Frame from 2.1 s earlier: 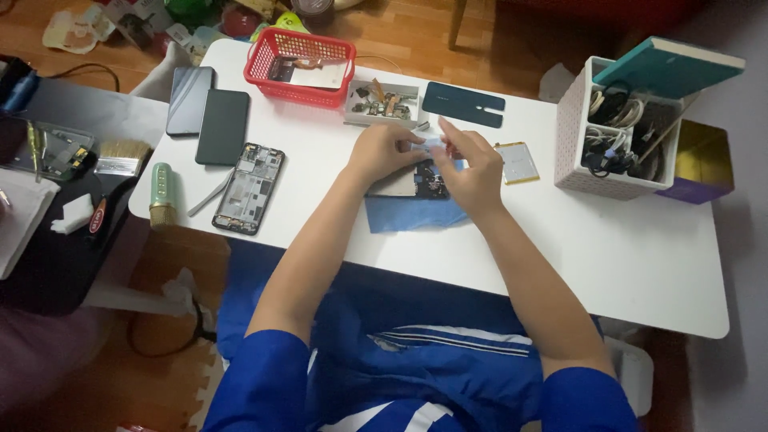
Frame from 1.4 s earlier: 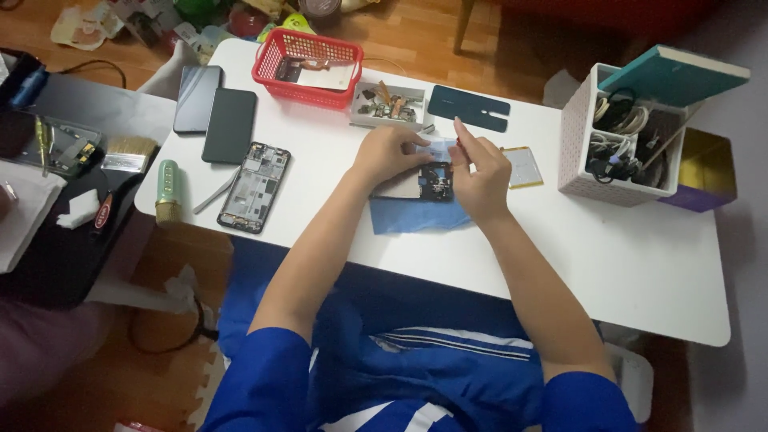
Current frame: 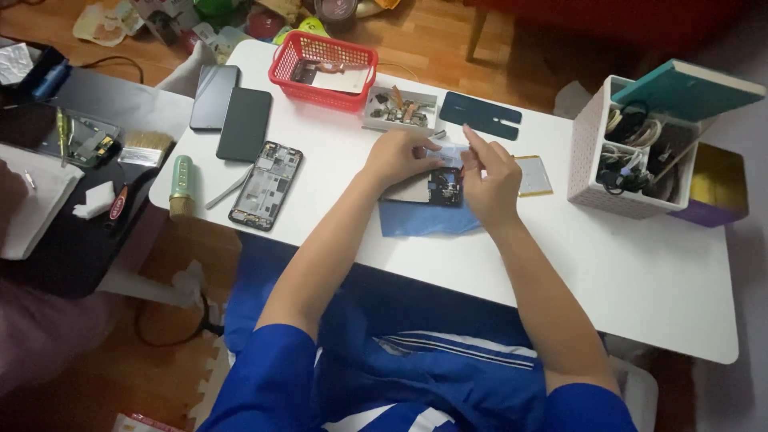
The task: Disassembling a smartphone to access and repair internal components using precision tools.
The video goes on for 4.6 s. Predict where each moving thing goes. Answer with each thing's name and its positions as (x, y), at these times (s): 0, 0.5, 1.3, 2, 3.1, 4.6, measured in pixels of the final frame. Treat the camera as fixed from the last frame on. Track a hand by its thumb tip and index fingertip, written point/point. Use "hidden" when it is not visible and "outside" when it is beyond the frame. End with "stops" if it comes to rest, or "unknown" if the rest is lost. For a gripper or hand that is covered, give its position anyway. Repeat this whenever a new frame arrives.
red precision screwdriver: (467, 157) (475, 153) (481, 152) (488, 146) (462, 170) (453, 167)
right hand: (465, 150)/(465, 130) (468, 147)/(470, 124) (498, 138)/(495, 130) (512, 135)/(514, 131) (472, 148)/(468, 137) (443, 164)/(443, 146)

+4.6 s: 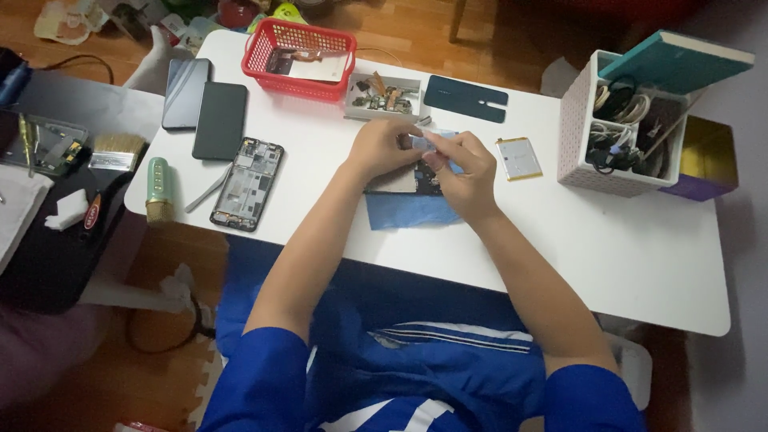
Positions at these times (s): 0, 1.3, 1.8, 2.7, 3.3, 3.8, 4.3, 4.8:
right hand: (428, 151)/(427, 132) (430, 147)/(436, 125) (441, 141)/(442, 121) (432, 146)/(431, 124) (442, 138)/(439, 115) (447, 138)/(443, 117) (441, 143)/(433, 121) (439, 140)/(435, 118)

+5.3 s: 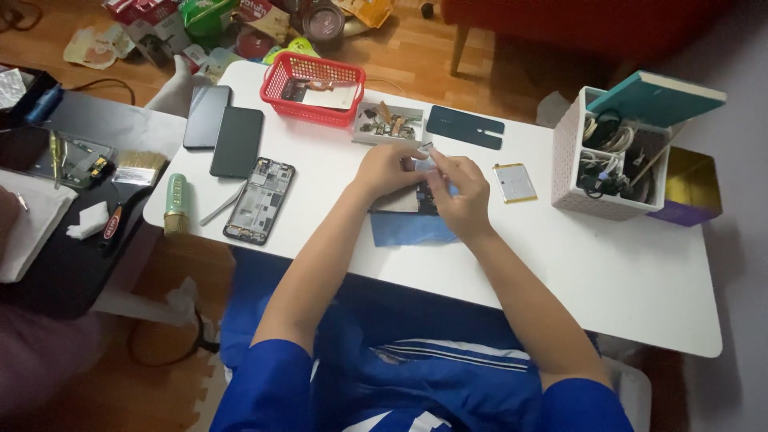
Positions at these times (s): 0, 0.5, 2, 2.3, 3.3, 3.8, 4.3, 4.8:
red precision screwdriver: (437, 170) (439, 171) (439, 196) (436, 195) (432, 195) (455, 173) stops
right hand: (429, 169)/(430, 151) (429, 170)/(436, 147) (430, 205)/(432, 203) (432, 201)/(433, 203) (432, 198)/(438, 201) (443, 171)/(450, 186) (447, 161)/(440, 182) (448, 158)/(442, 182)

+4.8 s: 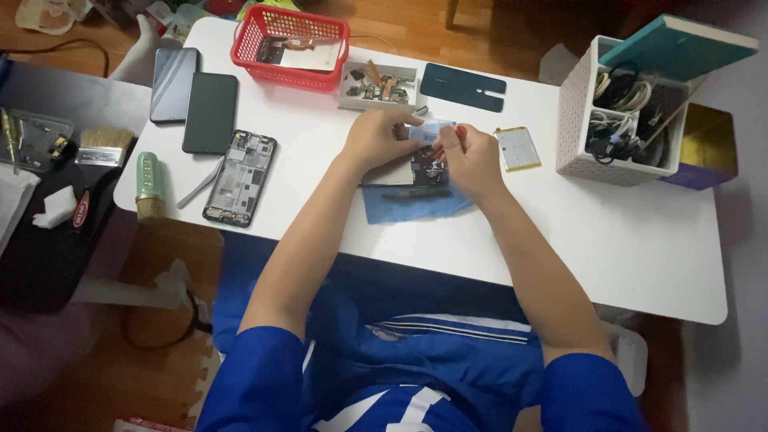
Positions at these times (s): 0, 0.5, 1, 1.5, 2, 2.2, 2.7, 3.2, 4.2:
red precision screwdriver: (450, 142) (461, 133) (464, 123) (476, 118) (474, 117) (471, 117) (472, 118) stops
black tweezers: (416, 193) (416, 193) (416, 193) (416, 193) (427, 196) (434, 194) hidden hidden (453, 348)
left hand: (419, 144)/(419, 121) (421, 143)/(421, 120) (420, 142)/(420, 120) (429, 137)/(418, 114) (420, 197)/(424, 191) (430, 195)/(434, 189) (460, 316)/(461, 303) (463, 293)/(462, 291) (470, 333)/(466, 331)
right hand: (445, 122)/(439, 150) (468, 112)/(456, 135) (481, 105)/(467, 121) (496, 99)/(479, 115) (493, 98)/(476, 115) (489, 99)/(472, 116) (490, 97)/(474, 115) (489, 102)/(472, 119) (487, 103)/(473, 115)

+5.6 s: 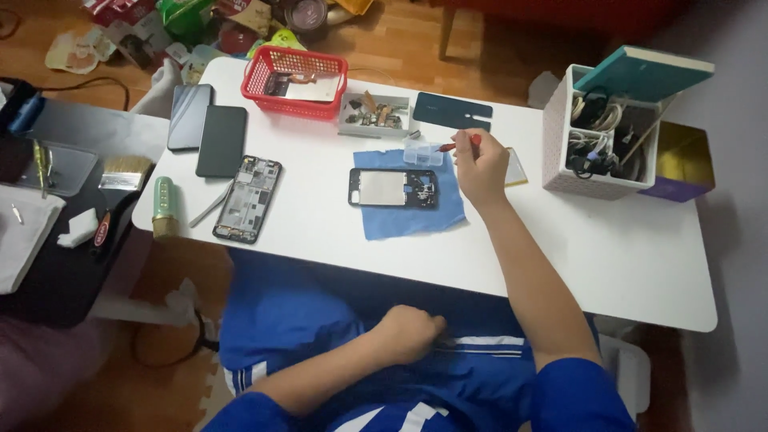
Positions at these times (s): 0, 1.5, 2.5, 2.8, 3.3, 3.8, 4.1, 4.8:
red precision screwdriver: (457, 144) (461, 151) (454, 160) (449, 166) (448, 166) (459, 158) (463, 157) (465, 156)
left hand: (428, 334)/(433, 328) (407, 165)/(402, 153) (411, 172)/(402, 164) (410, 171)/(403, 165) (411, 170)/(405, 164) (411, 188)/(399, 175) (401, 198)/(393, 184) (398, 196)/(393, 188)
right hand: (463, 130)/(455, 144) (472, 129)/(459, 151) (459, 131)/(451, 154) (450, 139)/(447, 160) (467, 140)/(450, 155) (484, 132)/(463, 148) stops

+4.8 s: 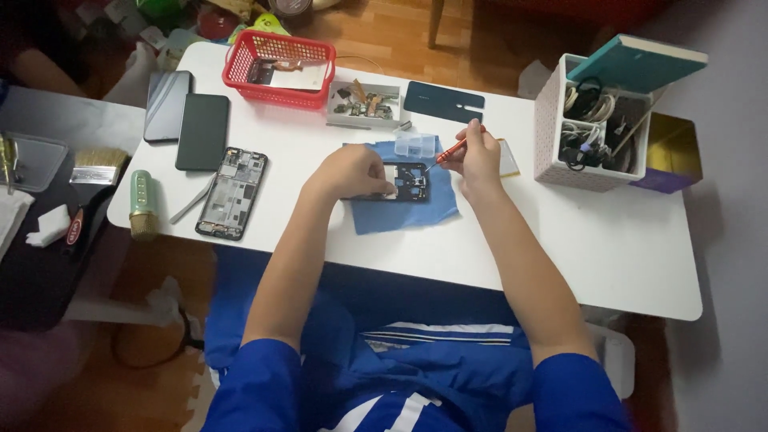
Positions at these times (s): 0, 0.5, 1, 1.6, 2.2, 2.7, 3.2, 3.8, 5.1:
red precision screwdriver: (456, 148) (459, 146) (457, 145) (455, 145) (445, 149) (442, 151) (440, 151) (440, 144) (435, 148)
left hand: (388, 189)/(383, 181) (386, 202)/(385, 186) (377, 148)/(375, 137) (345, 116)/(352, 112) (401, 166)/(388, 157) stops
right hand: (477, 121)/(457, 138) (480, 120)/(461, 137) (480, 119)/(460, 137) (478, 118)/(459, 136) (446, 125)/(442, 144) (439, 129)/(436, 150) (441, 129)/(436, 148) (420, 138)/(425, 141) (428, 141)/(431, 116)

